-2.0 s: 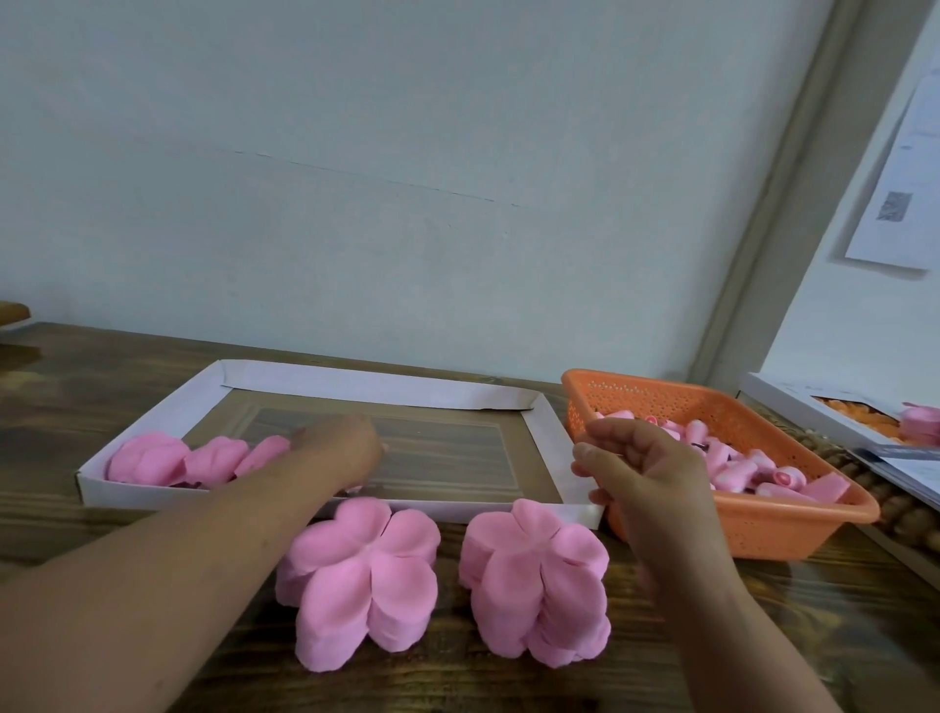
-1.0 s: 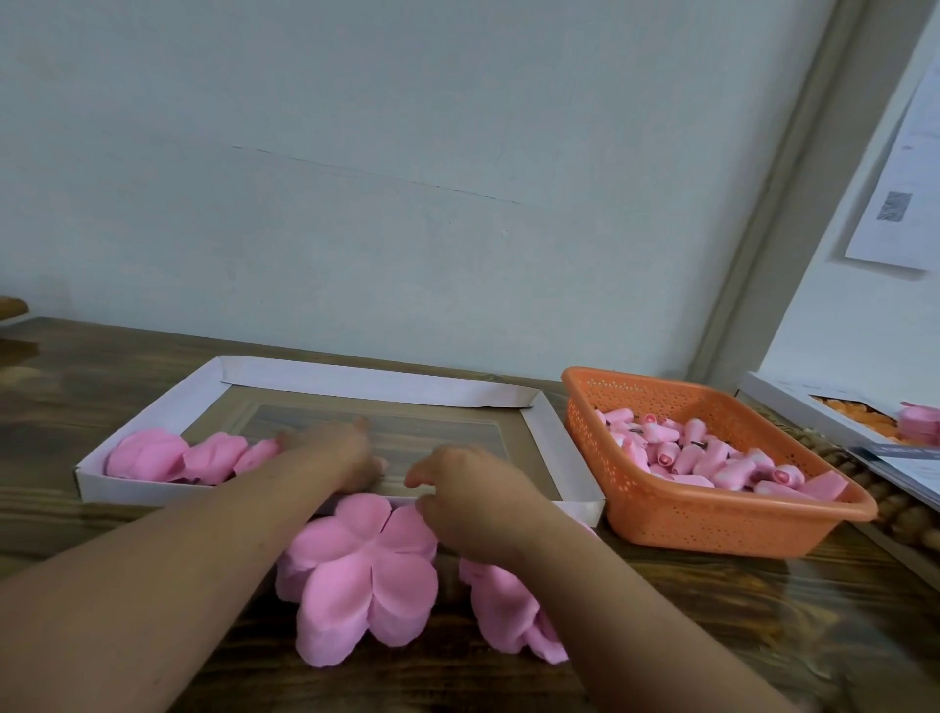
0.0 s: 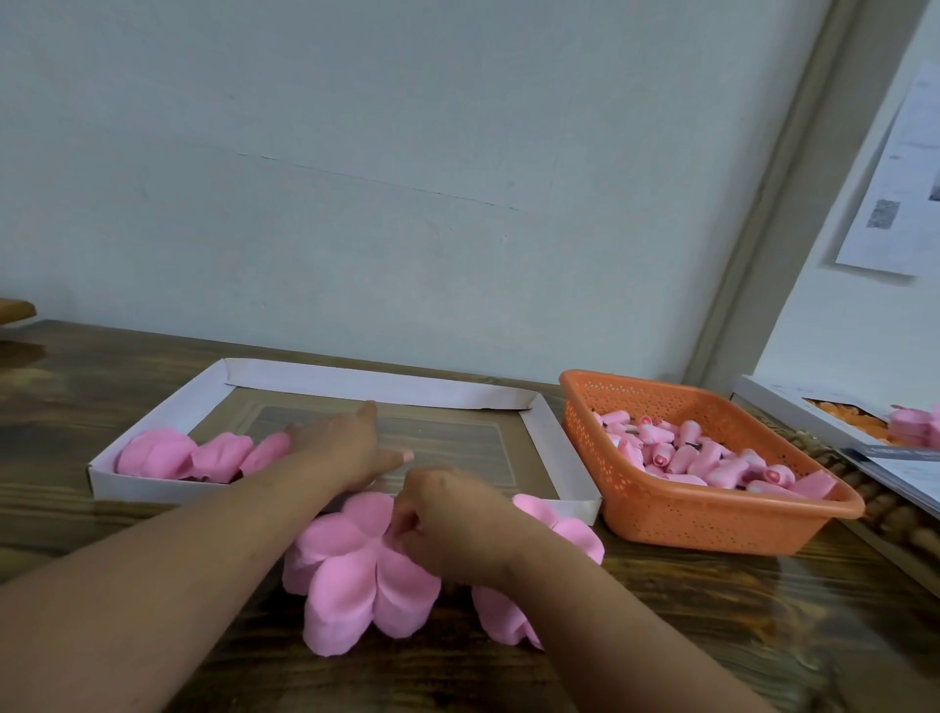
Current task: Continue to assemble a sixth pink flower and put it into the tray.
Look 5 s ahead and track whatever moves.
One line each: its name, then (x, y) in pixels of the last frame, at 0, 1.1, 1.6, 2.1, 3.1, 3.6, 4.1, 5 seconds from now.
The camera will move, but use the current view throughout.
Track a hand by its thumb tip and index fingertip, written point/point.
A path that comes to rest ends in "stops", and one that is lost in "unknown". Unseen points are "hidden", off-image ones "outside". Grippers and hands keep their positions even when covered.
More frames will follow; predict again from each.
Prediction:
pink rosebud core with short stem: hidden hidden hidden hidden hidden (665, 385) (617, 391) (579, 409)
pink five-petal sheet: (367, 550) (367, 550) (367, 550) (367, 550) (370, 540) (394, 524) (375, 526) (393, 561)
left hand: (409, 446)/(371, 402) (430, 461)/(438, 451) (388, 486)/(403, 494) (346, 532)/(361, 506) (365, 476)/(390, 481) (383, 480)/(387, 490) (358, 484)/(382, 489) (421, 566)/(410, 574)
right hand: (389, 517)/(393, 524) (529, 495)/(511, 486) (526, 493)/(509, 486) (538, 452)/(527, 442) (675, 465)/(689, 481) (652, 379)/(652, 404) (608, 385)/(608, 402) (570, 407)/(572, 419)

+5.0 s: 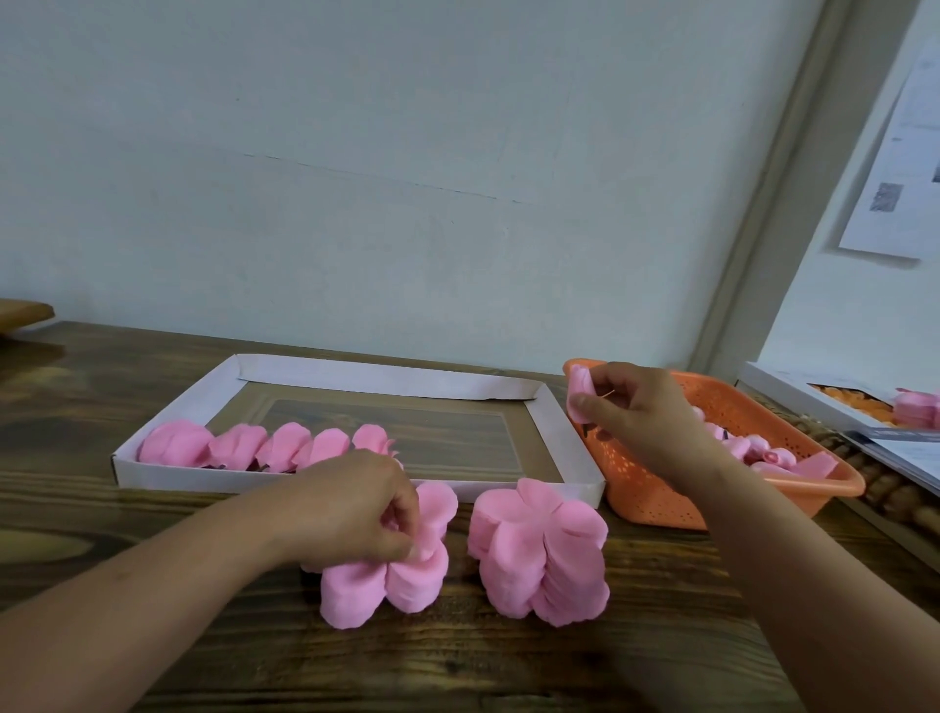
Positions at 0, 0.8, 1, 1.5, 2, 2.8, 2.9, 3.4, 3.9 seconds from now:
pink rosebud core with short stem: (580, 394) (551, 403) (472, 449) (479, 375) (464, 485) (531, 398) (522, 403) (496, 444) (503, 438)
pink five-petal sheet: (404, 541) (392, 525) (395, 513) (455, 406) (457, 422) (473, 448) (472, 449) (463, 460) (483, 482)
left hand: (430, 544)/(420, 553) (413, 482)/(427, 501) (426, 476)/(427, 495) (411, 431)/(479, 522) (427, 376)/(473, 422) (446, 417)/(450, 433) (453, 419)/(459, 425) (454, 420)/(481, 430) (485, 427)/(521, 444)
right hand: (572, 392)/(574, 404) (544, 406)/(534, 415) (467, 445)/(437, 457) (474, 369)/(458, 377) (462, 489)/(441, 476) (528, 402)/(522, 401) (516, 411)/(509, 408) (489, 450)/(475, 439) (482, 461)/(487, 381)

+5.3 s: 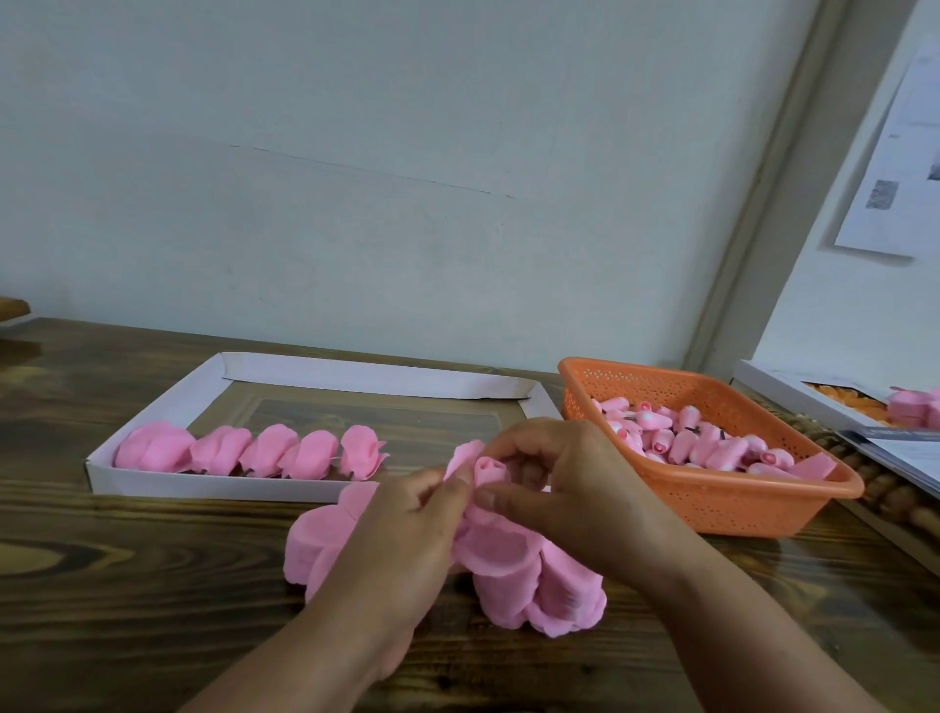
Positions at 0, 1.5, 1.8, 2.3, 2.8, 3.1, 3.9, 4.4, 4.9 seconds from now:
pink rosebud core with short stem: (489, 476) (496, 499) (487, 520) (496, 505) (498, 497) (514, 484) hidden hidden hidden
pink five-petal sheet: (486, 515) (464, 519) (487, 552) (496, 539) (491, 533) (500, 512) (496, 509) (494, 513) (498, 517)
left hand: (470, 458)/(515, 491) (453, 490)/(478, 507) (472, 481)/(517, 527) (461, 431)/(535, 516) (507, 509)/(532, 525) (512, 494)/(521, 505) (431, 438)/(463, 460) (501, 498)/(522, 485) (480, 484)/(513, 458)
right hand: (471, 491)/(473, 484) (492, 495)/(492, 493) (480, 506)/(472, 512) (487, 492)/(496, 487) (487, 473)/(504, 484) (526, 468)/(530, 475) (512, 460)/(513, 473) (513, 459)/(517, 480) (500, 453)/(498, 467)

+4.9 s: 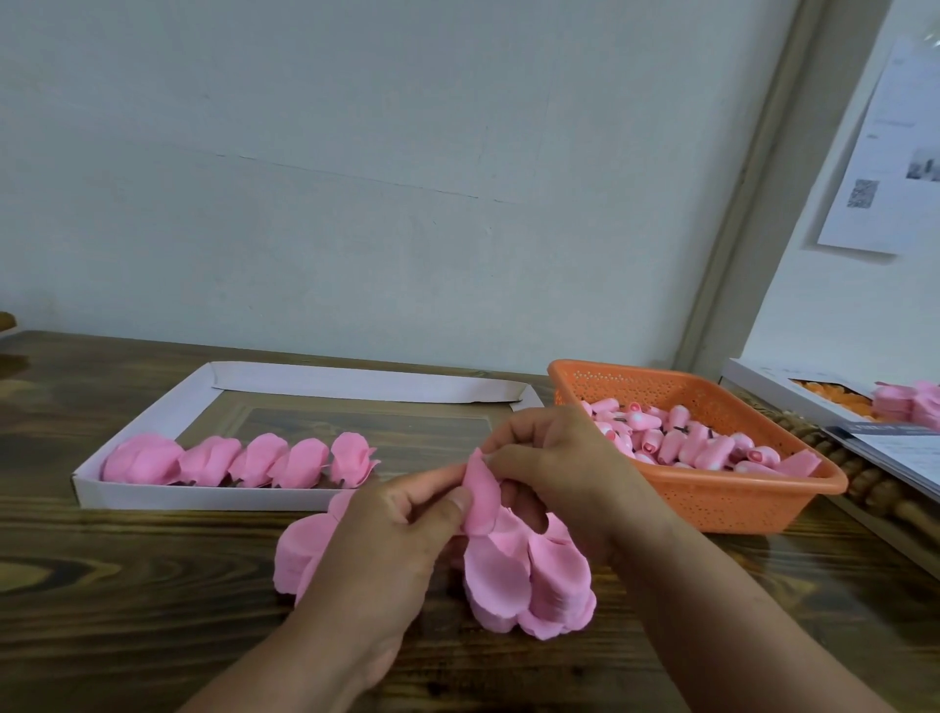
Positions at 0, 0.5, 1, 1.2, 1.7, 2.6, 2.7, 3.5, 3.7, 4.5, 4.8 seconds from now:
pink five-petal sheet: (485, 522) (480, 516) (478, 515) (479, 517) (476, 507) (474, 480) (471, 476) (478, 487) (477, 489) (472, 482) (470, 484)
left hand: (467, 490)/(499, 463) (470, 490)/(503, 464) (480, 476)/(510, 497) (484, 478)/(518, 489) (487, 492)/(509, 498) (470, 476)/(507, 464) (465, 475)/(503, 465) (471, 488)/(511, 469) (476, 491)/(512, 477) (487, 484)/(504, 480) (491, 484)/(504, 462)
right hand: (487, 458)/(484, 472) (482, 484)/(470, 474) (466, 440)/(488, 464) (468, 439)/(485, 462) (456, 577)/(439, 538) (470, 497)/(472, 504) (471, 493)/(473, 497) (486, 479)/(497, 494) (496, 486)/(500, 473) (483, 481)/(475, 501) (462, 467)/(475, 451)

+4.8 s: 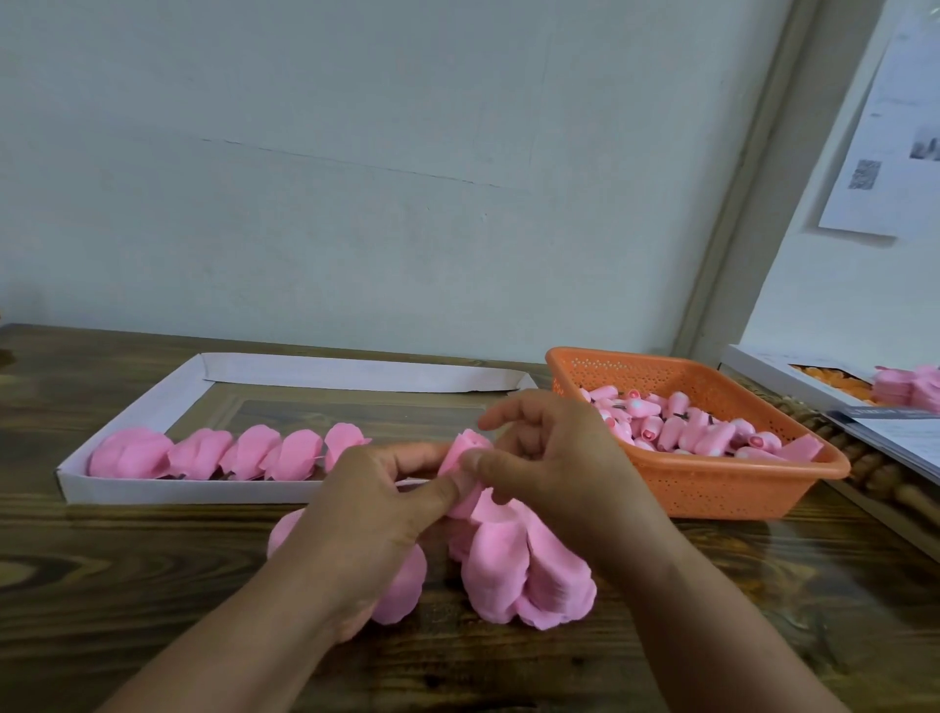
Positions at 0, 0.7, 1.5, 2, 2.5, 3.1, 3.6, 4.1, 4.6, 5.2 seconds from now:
pink five-petal sheet: (466, 473) (466, 562) (406, 460) (422, 457) (418, 456) (403, 465) stops
left hand: (487, 472)/(501, 450) outside (448, 408)/(482, 437) (473, 412)/(505, 434) (483, 435)/(482, 491) (440, 426)/(449, 489) (439, 427)/(437, 509) (441, 429)/(439, 514) (439, 427)/(437, 510) (441, 427)/(437, 498)
right hand: (457, 456)/(470, 439) (466, 514)/(456, 516) (435, 497)/(431, 481) (433, 501)/(441, 488) (435, 504)/(432, 522) (563, 465)/(544, 464) (537, 477)/(521, 489) (498, 502)/(500, 502) (507, 474)/(497, 481) (490, 481)/(506, 499)

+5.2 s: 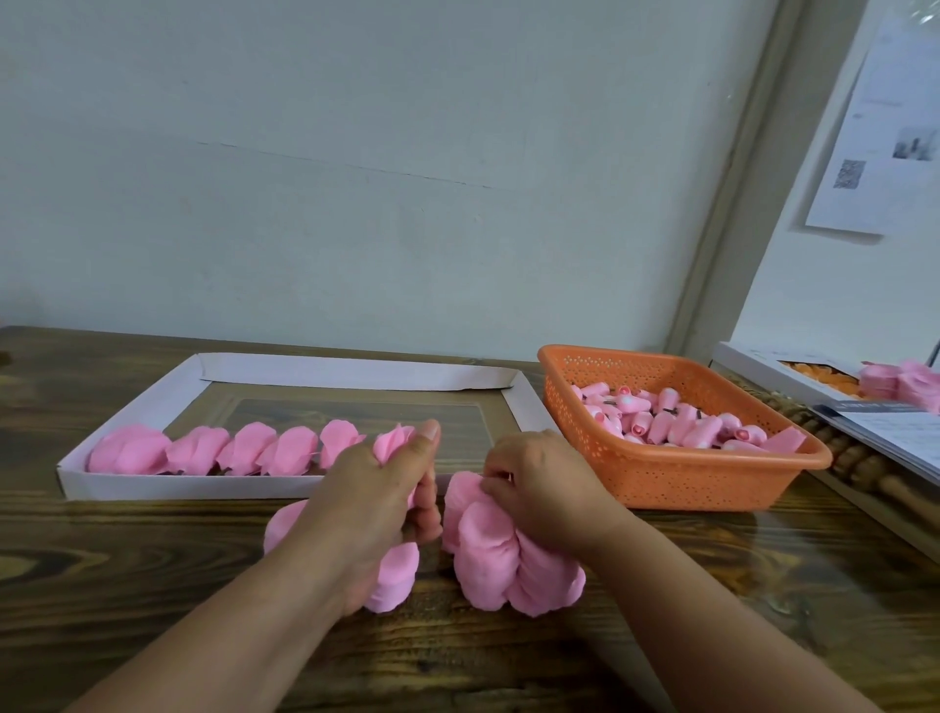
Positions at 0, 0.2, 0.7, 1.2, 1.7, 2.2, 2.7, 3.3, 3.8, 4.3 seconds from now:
pink five-petal sheet: (395, 453) (399, 451) (431, 462) (432, 455) (451, 465) (453, 464) (498, 411) (491, 405) (472, 428) (463, 435)
pink five-petal sheet: (507, 517) (505, 514) (505, 495) (474, 482) (491, 499) (486, 503) (430, 473) (440, 455) (444, 457) (443, 470)
left hand: (432, 421)/(428, 489) (437, 420)/(431, 490) (465, 427)/(461, 498) (469, 419)/(472, 481) (474, 459)/(486, 492) (520, 478)/(502, 513) (435, 452)/(414, 439) (434, 442)/(443, 438) (426, 437)/(440, 436) (426, 464)/(439, 436)
right hand: (482, 475)/(497, 492) (501, 460)/(506, 489) (509, 453)/(507, 450) (489, 428)/(481, 426) (443, 471)/(430, 454) (466, 445)/(462, 449) (518, 391)/(520, 397) (511, 384)/(512, 391) (492, 400)/(488, 406) (486, 412)/(480, 421)

